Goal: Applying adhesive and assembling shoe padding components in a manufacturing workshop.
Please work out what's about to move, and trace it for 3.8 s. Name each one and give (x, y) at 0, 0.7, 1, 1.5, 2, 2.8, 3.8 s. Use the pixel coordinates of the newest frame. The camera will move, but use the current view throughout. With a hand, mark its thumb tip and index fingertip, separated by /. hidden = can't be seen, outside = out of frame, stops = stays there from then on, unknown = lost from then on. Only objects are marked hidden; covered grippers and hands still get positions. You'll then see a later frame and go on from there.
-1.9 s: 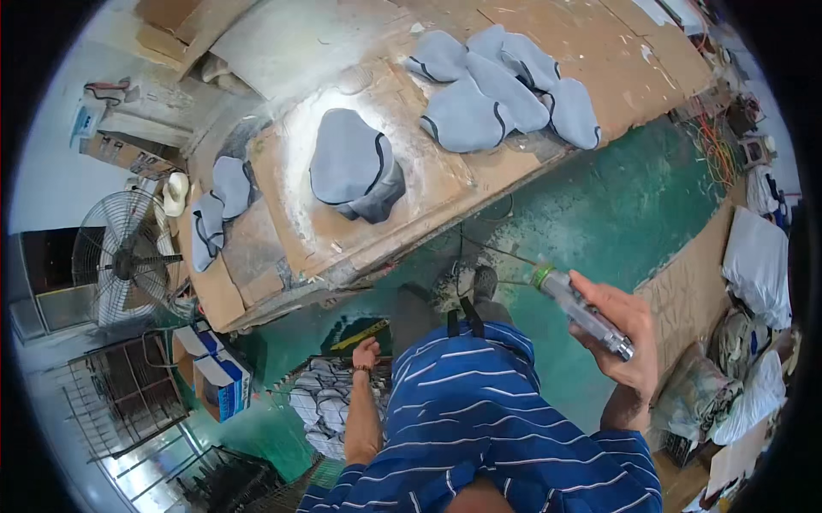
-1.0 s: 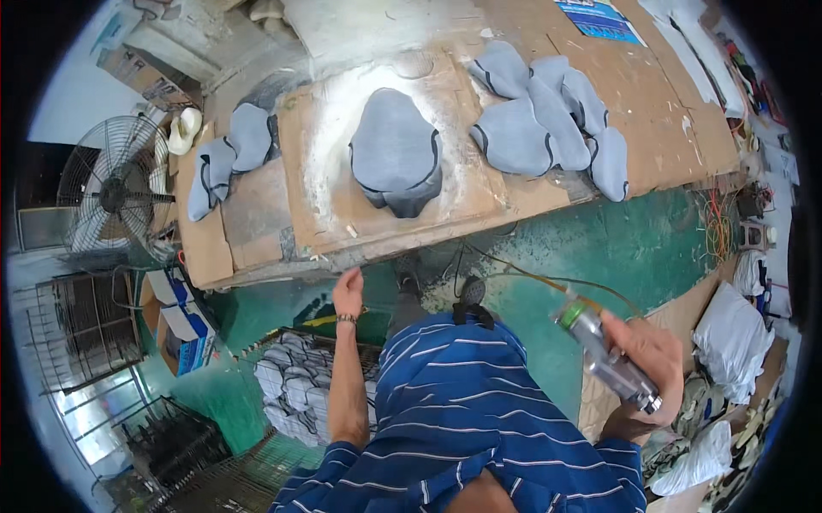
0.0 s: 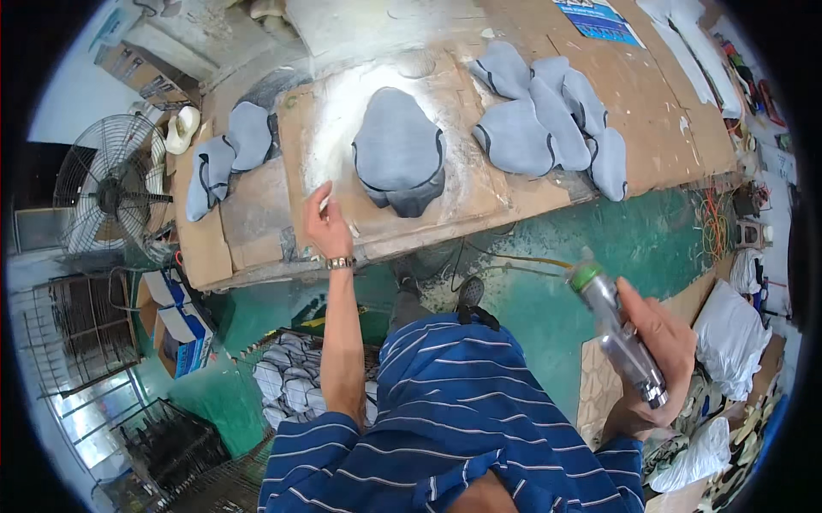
metal spray gun with green collar: (618, 333) (624, 359) (619, 368) (547, 379) (464, 373) (511, 384) (258, 418)
grey shoe pad with black trim: (397, 139) (401, 136) (402, 137) (316, 103) (262, 220) stops
left hand: (333, 199)/(329, 186) (371, 161)/(365, 154) (372, 155)/(367, 147) (271, 114)/(263, 104) (253, 255)/(251, 242) (291, 289)/(284, 275) (310, 237)/(308, 224)
right hand: (609, 349)/(634, 278) (614, 380)/(633, 316) (614, 392)/(624, 330) (539, 402)/(553, 341) (459, 401)/(466, 331) (511, 405)/(517, 331) (276, 435)/(241, 368)

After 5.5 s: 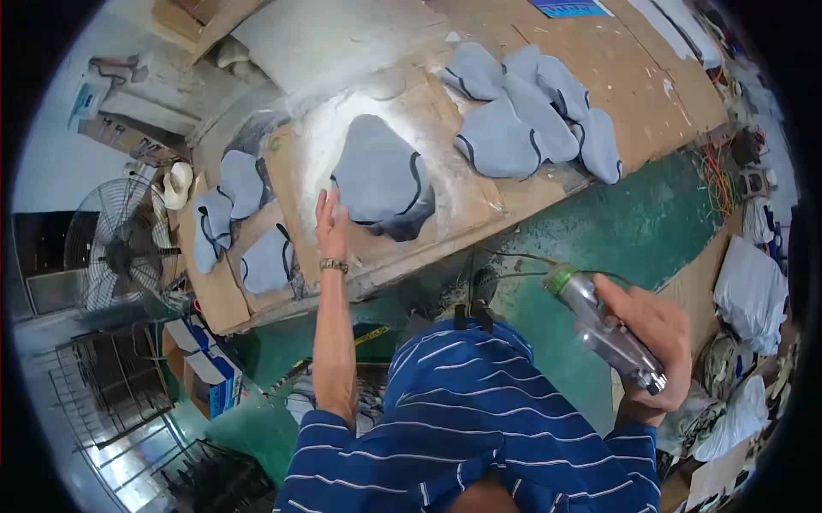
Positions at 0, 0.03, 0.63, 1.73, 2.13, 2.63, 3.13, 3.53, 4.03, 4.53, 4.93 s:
metal spray gun with green collar: (604, 327) (607, 325) (570, 399) (591, 354) (527, 342) (509, 335) (463, 373) (368, 430) (435, 450) (599, 386) (640, 340)
grey shoe pad with black trim: (376, 168) (376, 168) (376, 168) (344, 159) (199, 236) (235, 290) stops
left hand: (349, 209)/(337, 192) (344, 207)/(330, 190) (307, 244)/(301, 233) (293, 175)/(286, 167) (180, 259)/(172, 254) (237, 316)/(231, 313) (242, 318)/(232, 311) (242, 323)/(228, 320) (268, 327)/(261, 319) (375, 344)/(374, 339) (363, 241)/(351, 227)
right hand: (603, 355)/(609, 271) (601, 355)/(609, 271) (563, 408)/(559, 352) (580, 385)/(581, 322) (496, 372)/(490, 308) (467, 368)/(467, 291) (397, 411)/(416, 329) (329, 440)/(303, 384) (407, 465)/(375, 417) (589, 415)/(597, 351) (644, 366)/(646, 305)

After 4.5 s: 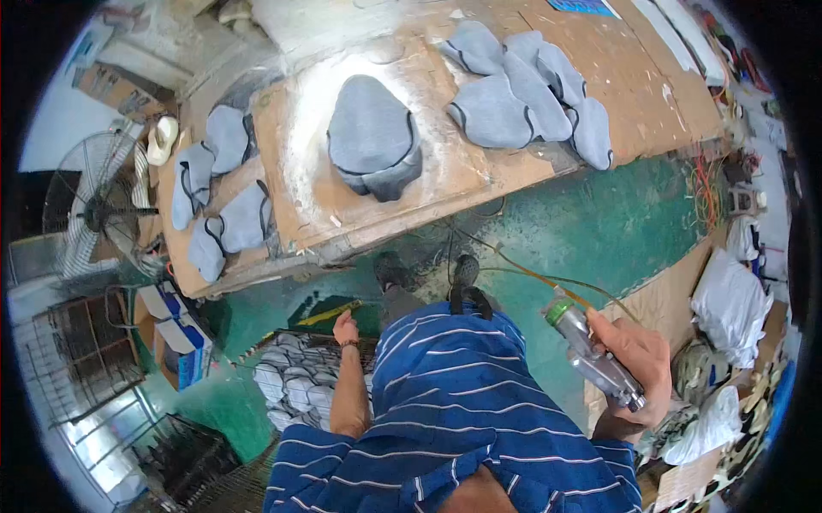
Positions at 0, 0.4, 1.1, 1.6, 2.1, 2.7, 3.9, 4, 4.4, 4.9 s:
metal spray gun with green collar: (593, 350) (635, 308) (626, 261) (610, 285) (638, 305) (590, 299) (313, 142) stops
grey shoe pad with black trim: (244, 218) (244, 218) (244, 218) (244, 218) (244, 218) (244, 218) (244, 218) (244, 218) (244, 218) (225, 231)
grey shoe pad with black trim: (205, 249) (205, 249) (205, 249) (205, 249) (205, 249) (205, 249) (205, 249) (205, 249) (214, 244) (209, 329)
grey shoe pad with black trim: (370, 124) (370, 124) (370, 124) (370, 124) (370, 124) (332, 106) (243, 393) (253, 395) (250, 406) (254, 441)
left hand: (348, 313)/(348, 308) (345, 195)/(334, 180) (304, 184)/(313, 172) (278, 221)/(290, 208) (341, 162)/(333, 149) (274, 118)/(267, 115) (256, 419)/(249, 420) (266, 420)/(260, 421) (266, 426)/(265, 429) (275, 440)/(277, 442)
right hand: (587, 377)/(596, 304) (642, 330)/(642, 267) (636, 276)/(633, 200) (597, 298)/(592, 219) (637, 350)/(634, 261) (563, 327)/(570, 261) (278, 227)/(286, 223) (263, 253)/(275, 256) (242, 219)/(254, 230) (237, 197)/(248, 198)

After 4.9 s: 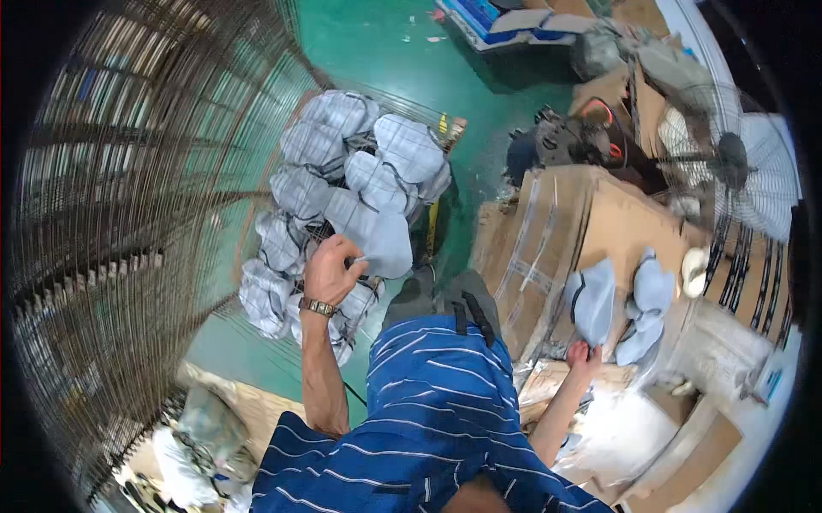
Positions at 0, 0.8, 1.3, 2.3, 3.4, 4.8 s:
grey shoe pad with black trim: (595, 305) (329, 97) (320, 138) stops
grey shoe pad with black trim: (546, 209) (377, 67) (351, 111) stops
grey shoe pad with black trim: (378, 242) (277, 184) (296, 186) stops
grey shoe pad with black trim: (650, 280) (650, 280) (650, 280) (650, 280) (669, 262) (358, 219)
grey shoe pad with black trim: (651, 299) (651, 299) (651, 299) (651, 299) (664, 303) (381, 180)
grey shoe pad with black trim: (640, 339) (640, 339) (640, 339) (640, 339) (665, 345) (410, 150)
left hand: (363, 265)/(356, 257) (263, 221)/(257, 216) (310, 210)/(303, 213) (343, 211)/(347, 213) (677, 284)/(669, 259) (383, 223)/(384, 231)
right hand: (600, 343)/(592, 342) (368, 91)/(373, 96) (364, 134)/(370, 140) (503, 253)/(502, 255) (670, 357)/(669, 359) (432, 181)/(441, 172)

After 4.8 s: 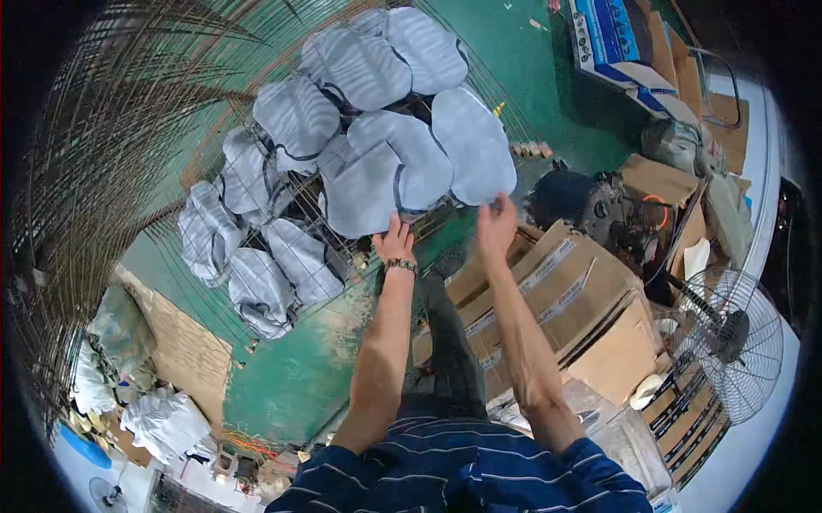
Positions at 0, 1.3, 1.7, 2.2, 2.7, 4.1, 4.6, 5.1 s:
grey shoe pad with black trim: (361, 192) (347, 224) (228, 273) (355, 186) (356, 192) hidden hidden hidden
grey shoe pad with black trim: (414, 156) (415, 173) (408, 184) (412, 175) (412, 176) hidden hidden hidden
grey shoe pad with black trim: hidden hidden hidden hidden hidden (411, 483) (411, 483) (413, 505)
grey shoe pad with black trim: hidden hidden hidden hidden hidden (362, 484) (362, 484) (363, 507)
left hand: (393, 215)/(387, 220) (332, 239)/(317, 216) (195, 337)/(173, 284) (375, 242)/(368, 241) (384, 250)/(386, 245) (427, 477)/(426, 472) (395, 483)/(387, 465) (409, 509)/(400, 504)
right hand: (485, 203)/(499, 195) (421, 222)/(420, 199) (420, 223)/(420, 201) (431, 196)/(433, 185) (376, 221)/(375, 204) (389, 445)/(382, 443) (346, 475)/(348, 468) outside/(353, 512)

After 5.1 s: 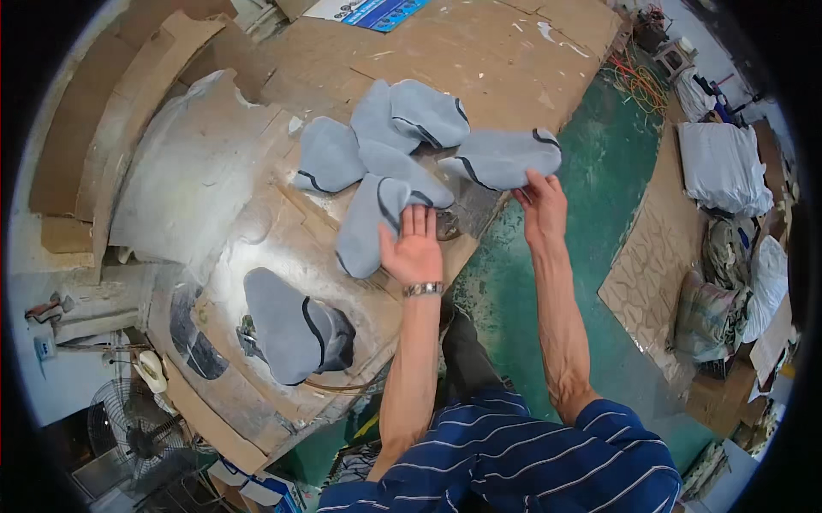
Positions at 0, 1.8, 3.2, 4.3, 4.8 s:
grey shoe pad with black trim: (369, 227) (521, 467) hidden hidden hidden
grey shoe pad: (408, 173) (499, 488) hidden hidden hidden
grey shoe pad with black trim: (503, 158) (465, 496) hidden hidden hidden
grey shoe pad with black trim: (329, 155) (329, 155) (329, 155) (329, 135) (614, 402)
grey shoe pad: (376, 114) (376, 114) (376, 114) (402, 127) (592, 417)
grey shoe pad with black trim: (429, 113) (429, 113) (429, 113) (490, 137) (575, 477)
left hand: (378, 227)/(405, 205) (506, 473)/(496, 469) (356, 168)/(362, 179) (379, 145)/(357, 133) (584, 418)/(589, 395)
right hand: (530, 173)/(534, 174) (446, 498)/(438, 494) (515, 294)/(508, 290) (512, 174)/(512, 173) (559, 493)/(557, 487)

